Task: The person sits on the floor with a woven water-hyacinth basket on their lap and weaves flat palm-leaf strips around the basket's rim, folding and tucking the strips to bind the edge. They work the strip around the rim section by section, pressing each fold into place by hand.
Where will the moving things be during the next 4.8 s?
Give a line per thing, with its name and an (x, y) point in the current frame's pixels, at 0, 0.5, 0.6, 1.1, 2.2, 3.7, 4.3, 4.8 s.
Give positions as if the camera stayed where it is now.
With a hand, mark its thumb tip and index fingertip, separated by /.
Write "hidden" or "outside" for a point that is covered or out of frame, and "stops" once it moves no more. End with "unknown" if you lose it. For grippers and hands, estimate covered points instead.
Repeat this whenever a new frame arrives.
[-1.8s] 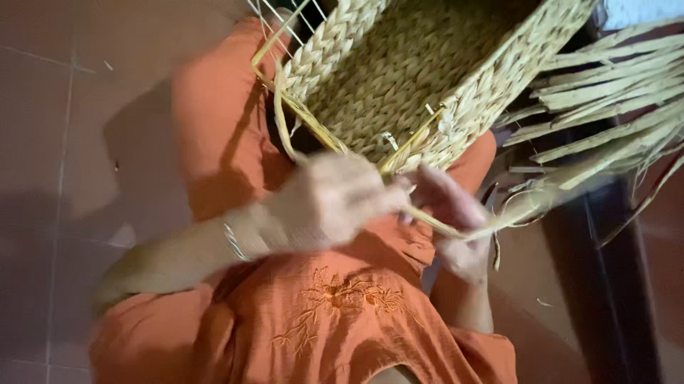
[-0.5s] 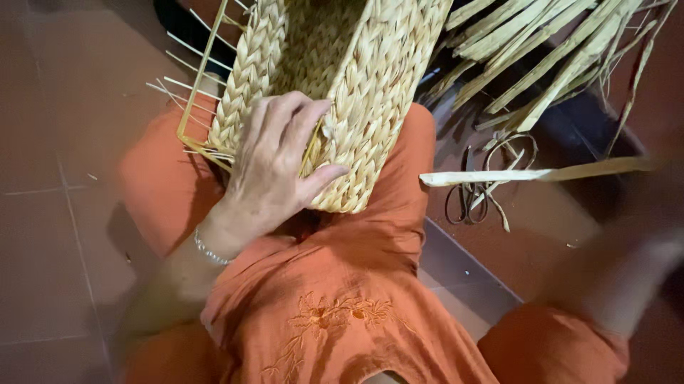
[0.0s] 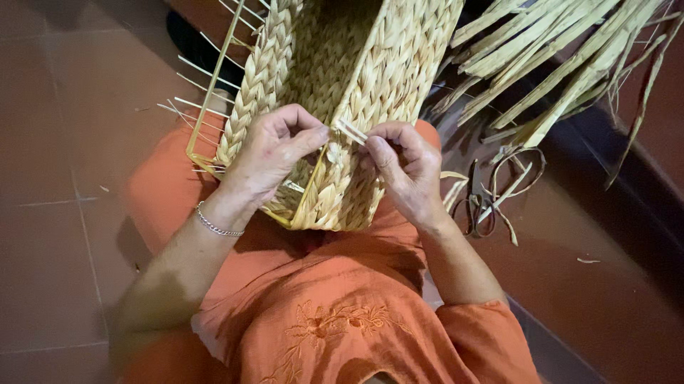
flat pale leaf strip: (369, 142) (355, 148) (356, 150) (354, 152) (357, 157) (384, 164) (357, 209) (297, 201)
left hand: (324, 134)/(326, 131) (333, 136)/(339, 135) (335, 137)/(341, 136) (345, 136)/(348, 132) (340, 136)/(349, 124) (340, 144)/(335, 145) (348, 172)/(338, 142) (315, 133)/(332, 150)
right hand: (375, 143)/(371, 140) (356, 143)/(366, 147) (356, 142)/(368, 146) (360, 138)/(373, 143) (363, 133)/(373, 143) (398, 174)/(407, 178) (372, 231)/(361, 217) (346, 151)/(357, 145)

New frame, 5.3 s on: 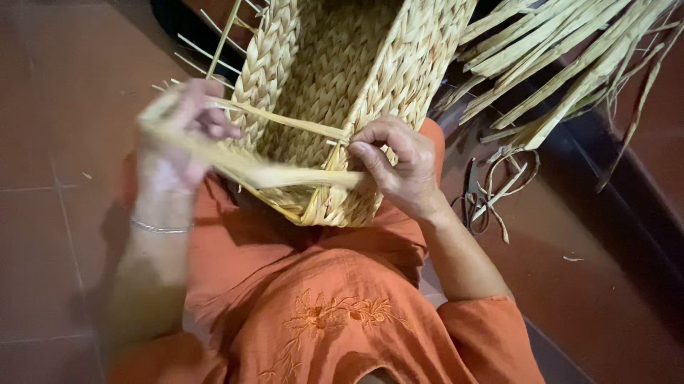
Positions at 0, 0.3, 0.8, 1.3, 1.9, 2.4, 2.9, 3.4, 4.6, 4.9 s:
flat pale leaf strip: (160, 123) (106, 98) (114, 91) (116, 129) (124, 141) (84, 132) (63, 82) (67, 91) (126, 43) (87, 56)
left hand: (195, 86)/(211, 93) (92, 69)/(119, 79) outside (6, 106)/outside (18, 141)/(13, 145) (4, 120)/(24, 114) (286, 136)/(286, 123) (298, 146)/(302, 133) (320, 158)/(321, 142) (318, 157)/(321, 140)
right hand: (354, 145)/(361, 143) (358, 147)/(363, 146) (365, 147)/(372, 142) (367, 146)/(367, 141) (353, 157)/(354, 148) (340, 157)/(354, 149) (342, 157)/(354, 151) (341, 157)/(354, 150) (345, 164)/(346, 151) (335, 169)/(344, 157)

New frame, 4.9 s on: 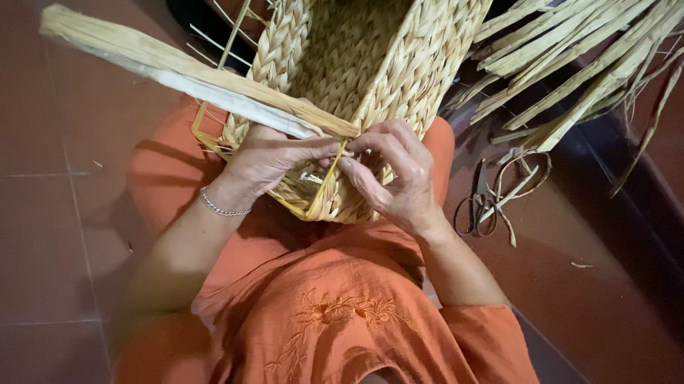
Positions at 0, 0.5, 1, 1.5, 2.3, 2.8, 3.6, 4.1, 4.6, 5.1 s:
flat pale leaf strip: (96, 34) (153, 16) (374, 172) (420, 193) (366, 179) (379, 179) (315, 207) (173, 95) (163, 68) (182, 100)
left hand: (328, 148)/(333, 131) (338, 142)/(342, 123) (340, 147)/(338, 133) (336, 152)/(336, 136) (339, 155)/(325, 144) (338, 161)/(321, 165) (328, 143)/(313, 158) (203, 69)/(215, 78) (85, 28)/(43, 17) (61, 51)/(52, 28)
right hand: (346, 161)/(356, 148) (387, 187)/(394, 182) (477, 228)/(482, 227) (500, 225)/(507, 225) (372, 183)/(387, 185) (389, 185)/(404, 189) (350, 142)/(338, 116) (335, 138)/(335, 125) (354, 170)/(350, 162) (355, 182)/(336, 170)

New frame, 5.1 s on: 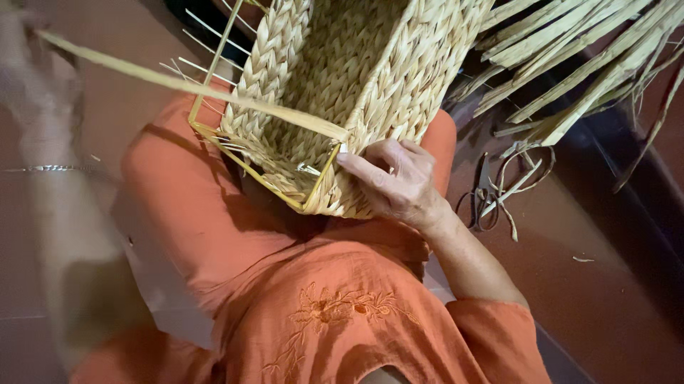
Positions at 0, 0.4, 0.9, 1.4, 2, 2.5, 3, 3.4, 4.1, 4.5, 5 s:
flat pale leaf strip: (182, 85) (127, 36) (146, 52) (182, 35) (165, 51) (194, 21) (239, 78) (361, 153) (417, 187) (396, 176) (353, 173)
left hand: (57, 31)/(47, 7) (142, 41)/(197, 76) (314, 138)/(319, 125) (328, 142)/(327, 135) (324, 140)/(327, 131) (330, 139)/(333, 126) (328, 130)/(333, 115) (332, 148)/(340, 128) (334, 149)/(337, 127) (356, 146)/(326, 138) (338, 152)/(324, 151)
right hand: (358, 170)/(341, 157) (362, 163)/(347, 150) (362, 167)/(343, 153) (363, 169)/(346, 152) (363, 166)/(346, 150) (355, 163)/(356, 146) (382, 166)/(389, 168) (462, 204)/(466, 209) (480, 219)/(492, 218) (420, 176)/(423, 159) (355, 184)/(370, 188)

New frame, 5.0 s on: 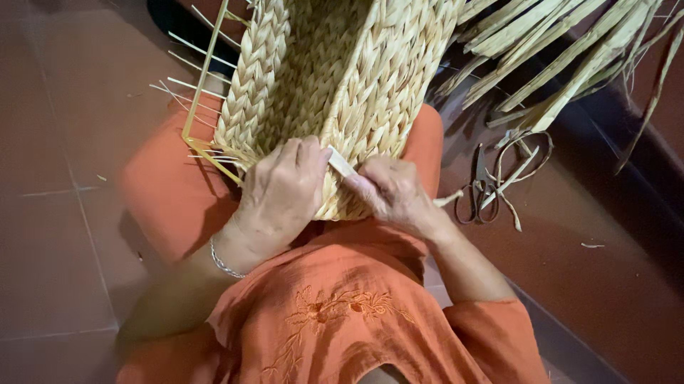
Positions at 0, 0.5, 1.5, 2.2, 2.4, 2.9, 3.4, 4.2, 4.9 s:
flat pale leaf strip: (347, 171) (352, 184) (214, 120) (173, 98) (164, 92) (98, 99) (115, 80) (182, 53) (171, 89)
left hand: (328, 151)/(314, 151) (326, 145)/(319, 141) (233, 107)/(244, 105) (120, 87)/(39, 53) (121, 101)/(83, 56) (108, 71)/(166, 94) (284, 134)/(290, 123) (315, 154)/(308, 149) (312, 150)/(313, 126)
right hand: (350, 182)/(366, 185) (359, 194)/(365, 202) (326, 128)/(331, 116) (355, 165)/(337, 152) (355, 165)/(331, 151) (354, 167)/(331, 152) (351, 169)/(329, 153) (351, 167)/(337, 153) (347, 164)/(356, 169)

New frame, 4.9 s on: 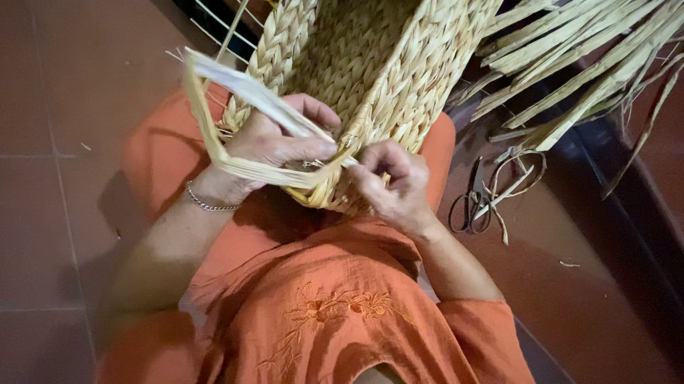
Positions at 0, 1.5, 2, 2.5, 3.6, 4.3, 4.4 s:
flat pale leaf strip: (195, 69) (349, 179) (352, 208) (349, 223) (194, 96) (178, 102) (179, 103)
left hand: (329, 148)/(331, 124) (327, 162)/(320, 130) (328, 164)/(327, 146) (345, 184)/(332, 145) (141, 66)/(145, 63) (75, 60)/(56, 33) (55, 47)/(68, 40)
right hand: (359, 165)/(367, 170) (350, 193)/(361, 193) (348, 212)/(364, 227) (341, 248)/(353, 254) (352, 147)/(351, 113) (336, 190)/(343, 161) (336, 191)/(344, 161)

